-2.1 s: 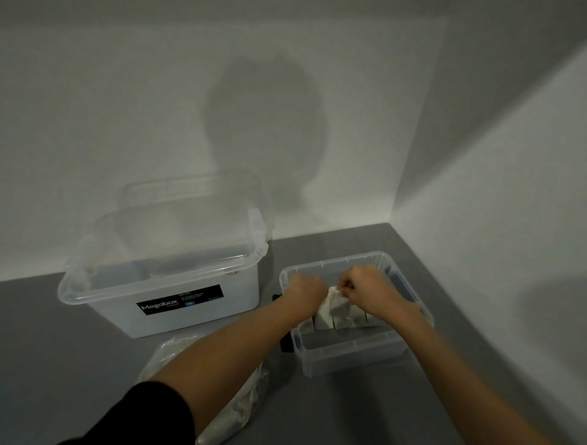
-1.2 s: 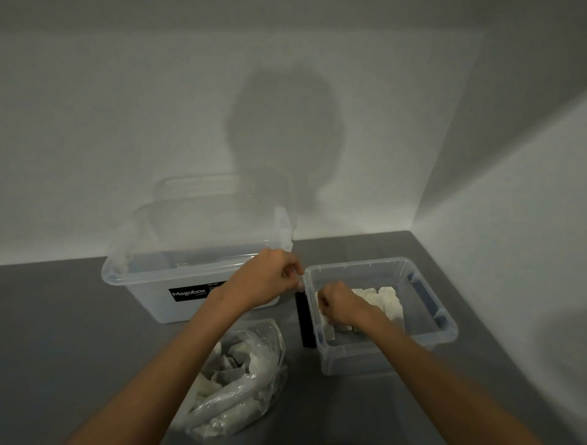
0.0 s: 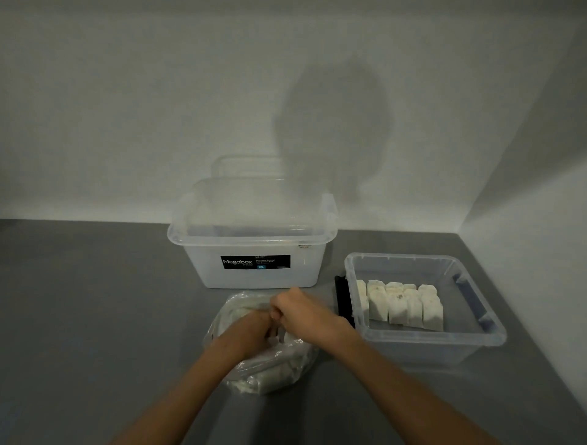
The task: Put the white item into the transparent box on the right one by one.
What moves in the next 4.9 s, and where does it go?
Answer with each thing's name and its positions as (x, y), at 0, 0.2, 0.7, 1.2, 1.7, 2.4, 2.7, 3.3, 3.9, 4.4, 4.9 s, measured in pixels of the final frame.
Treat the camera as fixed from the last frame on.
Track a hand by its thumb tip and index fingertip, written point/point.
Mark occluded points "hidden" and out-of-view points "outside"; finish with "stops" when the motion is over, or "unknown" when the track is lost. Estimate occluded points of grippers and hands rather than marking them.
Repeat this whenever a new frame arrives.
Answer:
white tea bag: hidden hidden (266, 294) (248, 303) (245, 305) (256, 293) (281, 268) (301, 278) (392, 282) (386, 312) (387, 310)
white tea bag: hidden hidden hidden hidden hidden (293, 286) (297, 273) (318, 259) (419, 273) (416, 310) (405, 314)
left hand: (271, 333)/(273, 335) (265, 321)/(263, 321) (262, 292)/(257, 284) (236, 293)/(244, 280) (227, 298)/(237, 289) (245, 284)/(252, 283) (288, 298)/(289, 266) (305, 263)/(308, 267) (391, 272)/(391, 266) (387, 293)/(388, 290) (387, 278)/(392, 273)
right hand: (288, 313)/(281, 318) (290, 298)/(282, 304) (275, 294)/(277, 292) (279, 323)/(276, 320) (287, 311)/(282, 313) (291, 268)/(286, 268) (300, 262)/(300, 263) (318, 240)/(315, 247) (423, 261)/(413, 263) (422, 298)/(412, 298) (407, 292)/(403, 294)

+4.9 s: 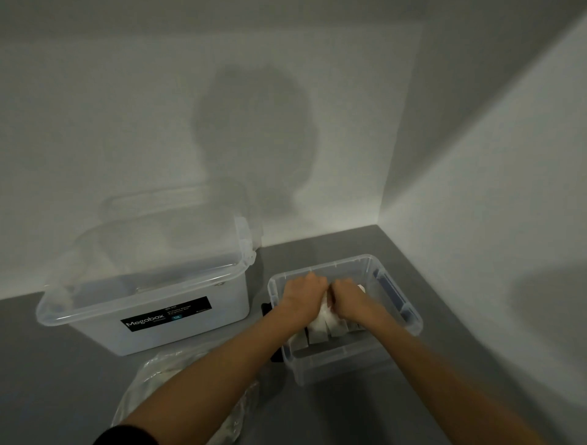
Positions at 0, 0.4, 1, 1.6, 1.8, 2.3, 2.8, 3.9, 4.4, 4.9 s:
white tea bag: hidden hidden hidden hidden hidden (160, 373) (170, 366) (191, 354) (250, 316) (321, 300)
white tea bag: hidden hidden hidden hidden hidden (176, 359) (182, 346) (190, 336) (253, 295) (352, 306)
left hand: (311, 292)/(317, 285) (290, 287)/(295, 282) (196, 339)/(196, 338) (160, 384)/(170, 377) (158, 383)/(170, 376) (144, 364)/(152, 361) (159, 334)/(168, 331) (182, 345)/(190, 345) (235, 302)/(242, 299) (311, 289)/(315, 283)
right hand: (335, 299)/(333, 302) (338, 301)/(335, 300) (220, 308)/(223, 311) (166, 404)/(184, 394) (176, 410)/(177, 410) (191, 358)/(190, 350) (186, 359)/(186, 350) (216, 315)/(189, 314) (263, 272)/(256, 271) (351, 286)/(348, 292)

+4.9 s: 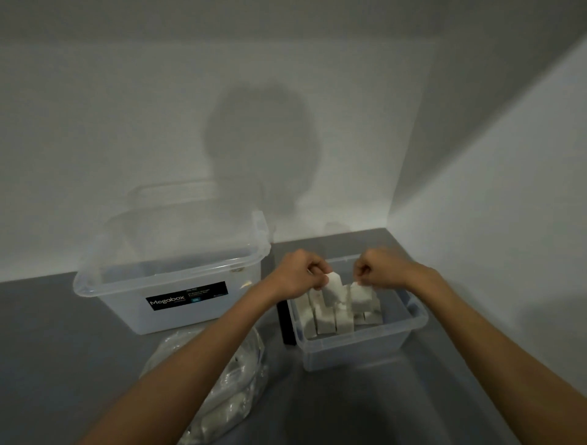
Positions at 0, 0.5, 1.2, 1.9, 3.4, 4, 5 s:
white tea bag: (334, 288) (338, 299) (363, 317) (362, 308) (348, 323) stops
white tea bag: (361, 296) (359, 310) (378, 314) stops
white tea bag: hidden hidden hidden hidden hidden (201, 323) (186, 325)
left hand: (325, 278)/(328, 273) (329, 290)/(333, 286) (374, 300)/(377, 301) (362, 278)/(362, 279) (171, 366)/(182, 359) (165, 346)/(176, 339) (182, 328)/(184, 325)
right hand: (362, 279)/(358, 284) (361, 297)/(357, 299) (390, 272)/(380, 266) (377, 265)/(370, 261) (182, 374)/(189, 373) (209, 333)/(211, 331) (196, 337)/(196, 331)

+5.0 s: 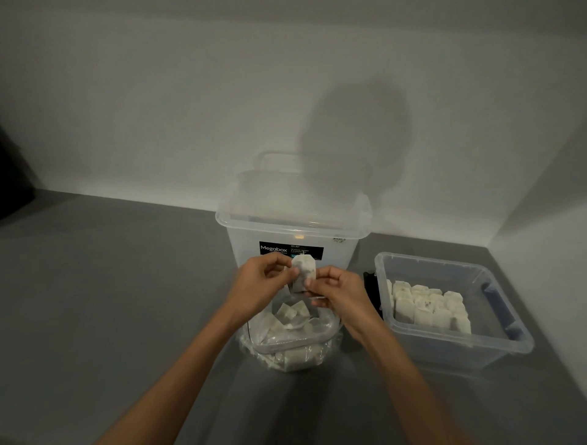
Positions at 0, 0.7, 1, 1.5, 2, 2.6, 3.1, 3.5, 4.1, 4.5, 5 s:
white tea bag: (297, 280) (439, 260) (444, 314) (431, 323) (435, 323) (440, 323) stops
white tea bag: (305, 268) (477, 270) (492, 320) (462, 323) (451, 320) (464, 328) stops
white tea bag: hidden hidden hidden hidden hidden hidden hidden hidden (295, 286) (291, 282) (272, 291)
left hand: (297, 270)/(298, 268) (433, 248)/(440, 236) (460, 294)/(459, 295) (441, 317)/(442, 317) (439, 312)/(433, 310) (376, 256)/(379, 256) (278, 284)/(284, 284) (274, 288)/(278, 287) (277, 275)/(286, 270) (292, 282)/(295, 277) (277, 275)/(279, 276)
right hand: (305, 282)/(305, 278) (474, 254)/(467, 251) (487, 298)/(478, 304) (471, 302)/(464, 301) (456, 302)/(451, 306) (396, 253)/(394, 256) (284, 311)/(284, 310) (285, 318)/(283, 319) (304, 293)/(304, 290) (301, 285)/(301, 283) (312, 312)/(309, 320)

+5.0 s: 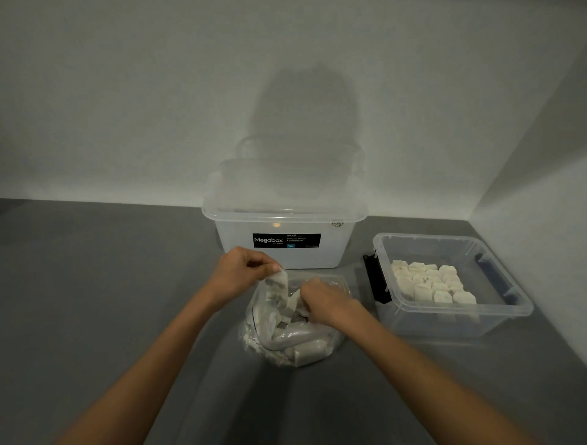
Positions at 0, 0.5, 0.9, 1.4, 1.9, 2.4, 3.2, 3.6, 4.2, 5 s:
white tea bag: (277, 284) (280, 281) (298, 269) (361, 243) (450, 272) (413, 297) (427, 295) hidden hidden hidden
white tea bag: hidden (311, 300) (321, 274) (377, 237) (477, 270) (441, 295) (446, 297) hidden hidden hidden
white tea bag: hidden hidden hidden hidden hidden hidden hidden hidden (283, 303) (293, 282)
left hand: (279, 267)/(281, 268) (267, 269)/(274, 267) (303, 269)/(302, 259) (365, 232)/(360, 237) (443, 259)/(447, 259) (404, 284)/(403, 282) (422, 256)/(417, 253) (332, 256)/(330, 254) (268, 303)/(276, 294) (287, 293)/(289, 271)
right hand: (317, 302)/(315, 310) (313, 291)/(307, 281) (329, 273)/(317, 255) (372, 227)/(370, 223) (472, 260)/(465, 259) (440, 286)/(427, 284) (433, 243)/(429, 248) (351, 244)/(347, 248) (294, 307)/(293, 306) (304, 284)/(301, 286)

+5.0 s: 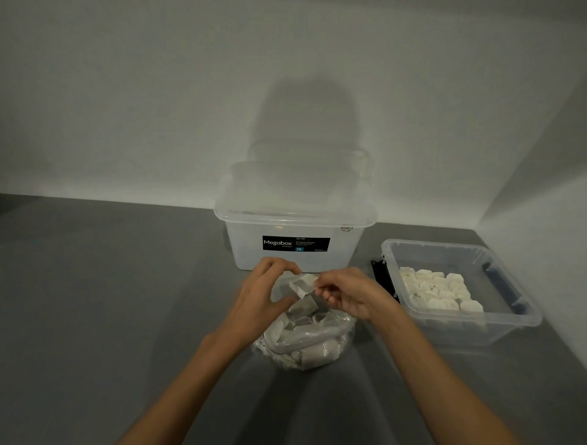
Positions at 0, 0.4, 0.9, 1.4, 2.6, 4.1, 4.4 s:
white tea bag: (304, 285) (295, 288) (281, 295) (274, 272) (475, 253) (407, 300) (407, 300)
white tea bag: hidden hidden hidden (311, 285) (505, 243) (423, 302) (433, 302)
left hand: (298, 296)/(301, 274) (291, 286)/(289, 282) (277, 291)/(276, 287) (266, 262)/(273, 262) (465, 250)/(461, 248) (417, 253)/(412, 253) (394, 252)/(392, 251)
right hand: (314, 287)/(312, 289) (312, 289)/(309, 297) (302, 305)/(299, 307) (318, 287)/(315, 284) (487, 230)/(486, 232) (419, 291)/(420, 295) (422, 253)/(416, 255)

